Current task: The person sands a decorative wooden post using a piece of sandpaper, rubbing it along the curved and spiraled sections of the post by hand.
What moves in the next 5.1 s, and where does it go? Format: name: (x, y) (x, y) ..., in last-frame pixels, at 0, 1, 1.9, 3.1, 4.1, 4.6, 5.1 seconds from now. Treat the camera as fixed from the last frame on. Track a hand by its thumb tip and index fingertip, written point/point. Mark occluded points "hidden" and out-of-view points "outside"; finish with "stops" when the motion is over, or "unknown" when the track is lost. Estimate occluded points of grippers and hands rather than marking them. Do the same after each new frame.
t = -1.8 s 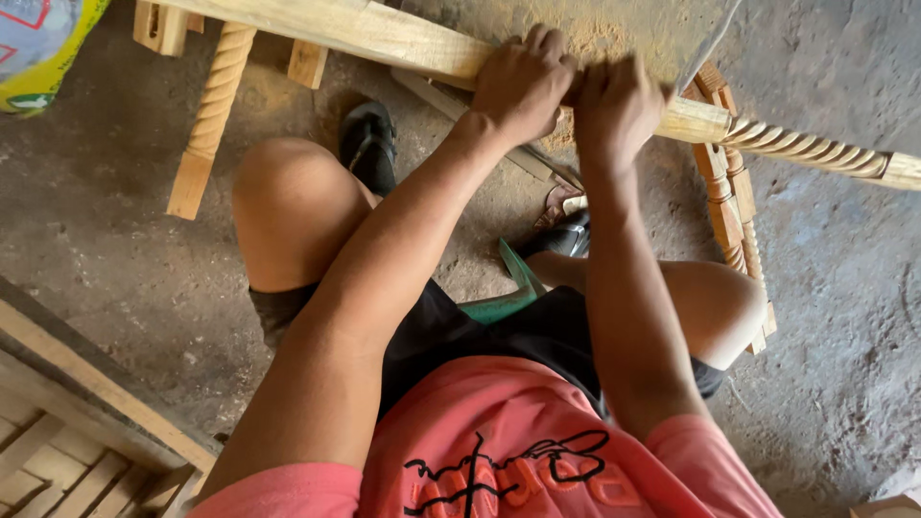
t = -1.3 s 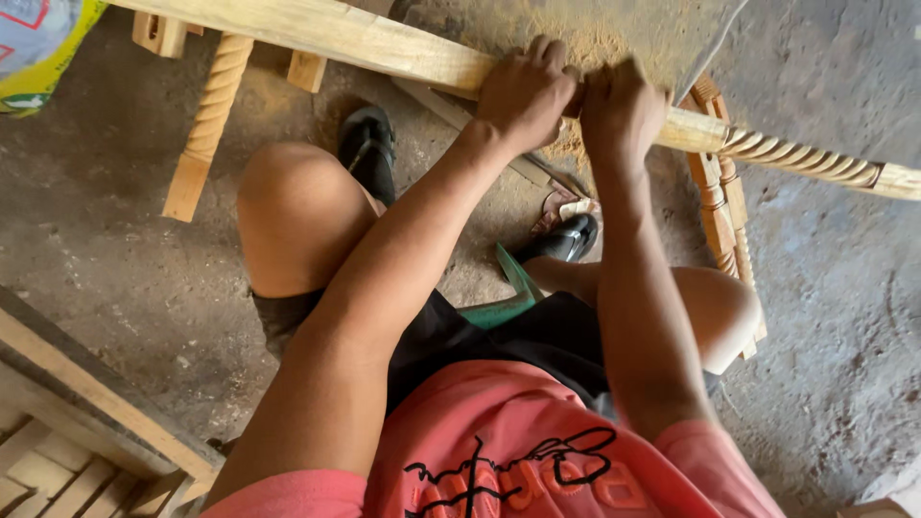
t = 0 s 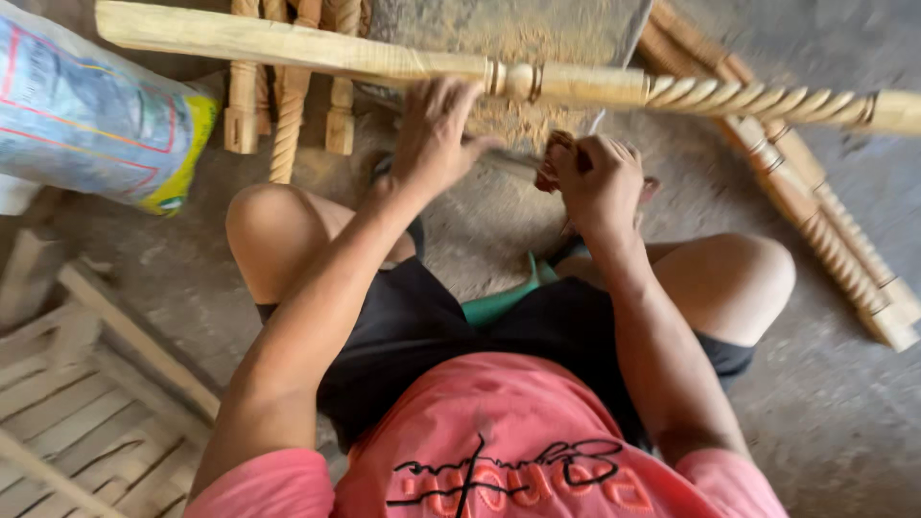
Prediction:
long spiral-carved wooden post: (593, 85) (648, 116) (648, 116) (627, 106) (618, 112) stops
folded piece of sandpaper: (557, 158) (536, 181) (505, 187) (516, 69) (529, 83) (531, 103) (491, 37)
left hand: (498, 147)/(480, 93) (541, 204)/(548, 175) (506, 193)/(524, 171) (531, 79)/(526, 80) (539, 89)/(525, 107) (541, 97)/(536, 85) (501, 53)/(504, 53)
right hand: (562, 156)/(577, 163) (554, 178)/(530, 181) (520, 179)/(520, 194) (537, 121)/(579, 88) (549, 112)/(573, 90) (548, 118)/(569, 95) (527, 125)/(574, 92)

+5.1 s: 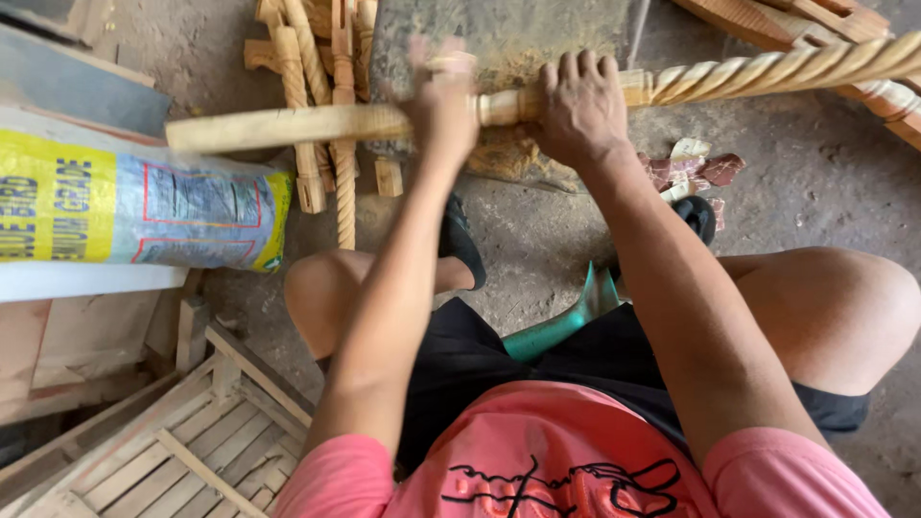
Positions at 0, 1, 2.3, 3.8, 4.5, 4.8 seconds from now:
folded piece of sandpaper: (455, 65) (470, 89) (483, 141) (444, 73) (505, 130) (497, 123)
left hand: (467, 76)/(475, 73) (475, 96)/(472, 79) (495, 120)/(497, 93) (514, 115)/(512, 143) (511, 118)/(515, 91) (504, 107)/(504, 80)
right hand: (519, 132)/(559, 80) (514, 133)/(558, 81) (518, 134)/(556, 85) (526, 134)/(555, 94) (534, 111)/(563, 72) (533, 110)/(563, 62)

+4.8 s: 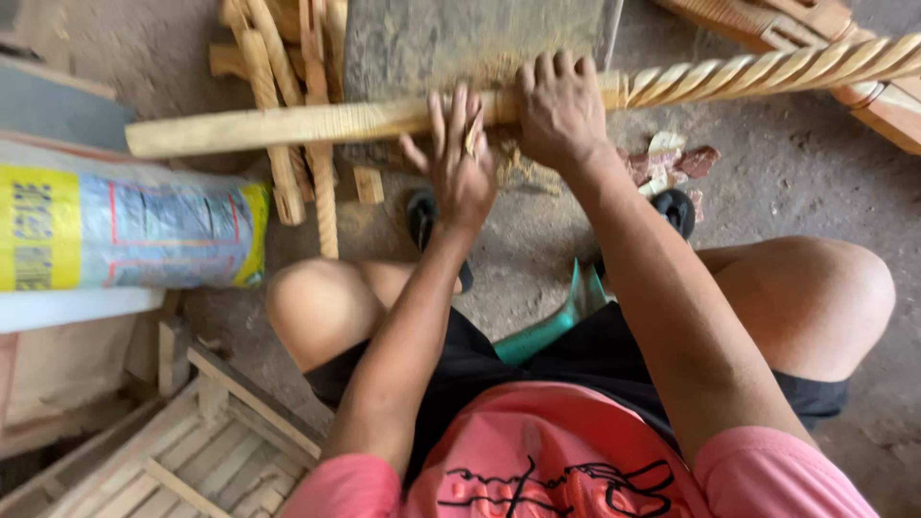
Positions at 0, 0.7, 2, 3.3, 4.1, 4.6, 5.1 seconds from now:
folded piece of sandpaper: (473, 134) (364, 168) (465, 142) (477, 133) (469, 127) (488, 81) (475, 128)
left hand: (480, 118)/(479, 90) (386, 167)/(367, 141) (484, 124)/(482, 104) (487, 126)/(483, 119) (478, 112)/(479, 96) (492, 84)/(487, 86) (487, 117)/(488, 109)
right hand: (509, 120)/(538, 71) (506, 158)/(539, 88) (496, 144)/(539, 85) (522, 61)/(544, 78) (520, 59)/(544, 67) (527, 48)/(545, 61) (530, 56)/(547, 71)

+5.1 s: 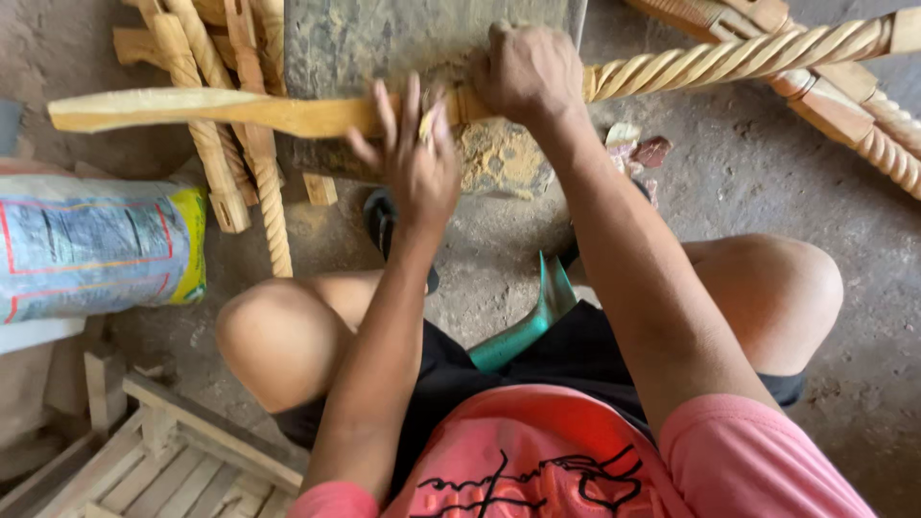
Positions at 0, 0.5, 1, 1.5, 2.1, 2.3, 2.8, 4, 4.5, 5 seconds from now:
folded piece of sandpaper: (429, 124) (416, 121) (432, 73) (444, 144) (432, 105) (424, 117) (447, 122) (426, 139) (429, 74) (428, 162)
left hand: (441, 112)/(442, 102) (427, 102)/(430, 94) (438, 85)/(437, 83) (456, 128)/(449, 106) (440, 117)/(438, 115) (430, 123)/(429, 111) (454, 123)/(448, 114) (436, 110)/(436, 99) (436, 92)/(437, 102) (428, 145)/(426, 118)
right hand: (484, 44)/(503, 60) (477, 62)/(496, 62) (484, 43)/(501, 62) (478, 55)/(499, 73) (476, 57)/(496, 73) (479, 63)/(500, 79) (476, 61)/(501, 84) (487, 50)/(509, 70) (500, 56)/(521, 79) (495, 57)/(513, 90)

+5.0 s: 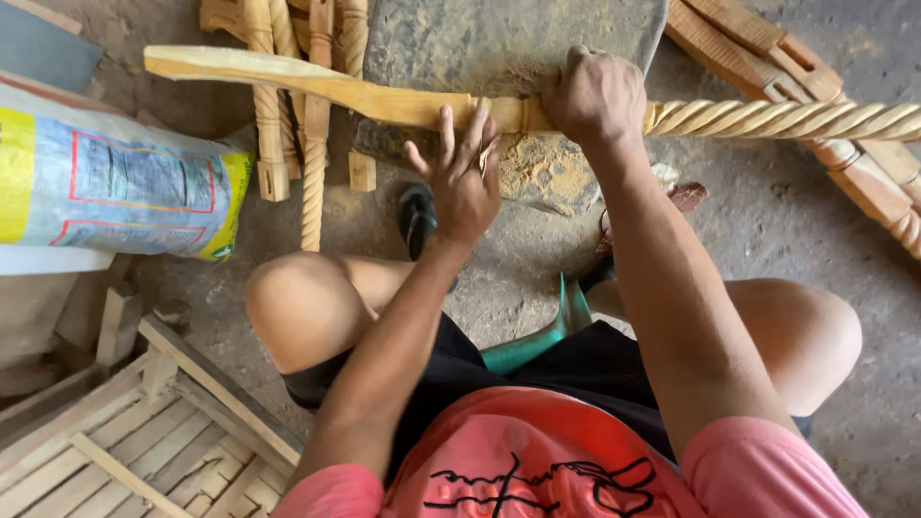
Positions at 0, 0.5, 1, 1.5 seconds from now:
folded piece of sandpaper: (486, 152) (482, 102) (515, 94) (484, 209)
left hand: (492, 135)/(493, 110) (494, 97)/(494, 104) (522, 97)/(514, 105) (499, 215)/(497, 214)
right hand: (568, 66)/(578, 100) (554, 68)/(572, 92) (562, 54)/(575, 83) (546, 80)/(568, 73)

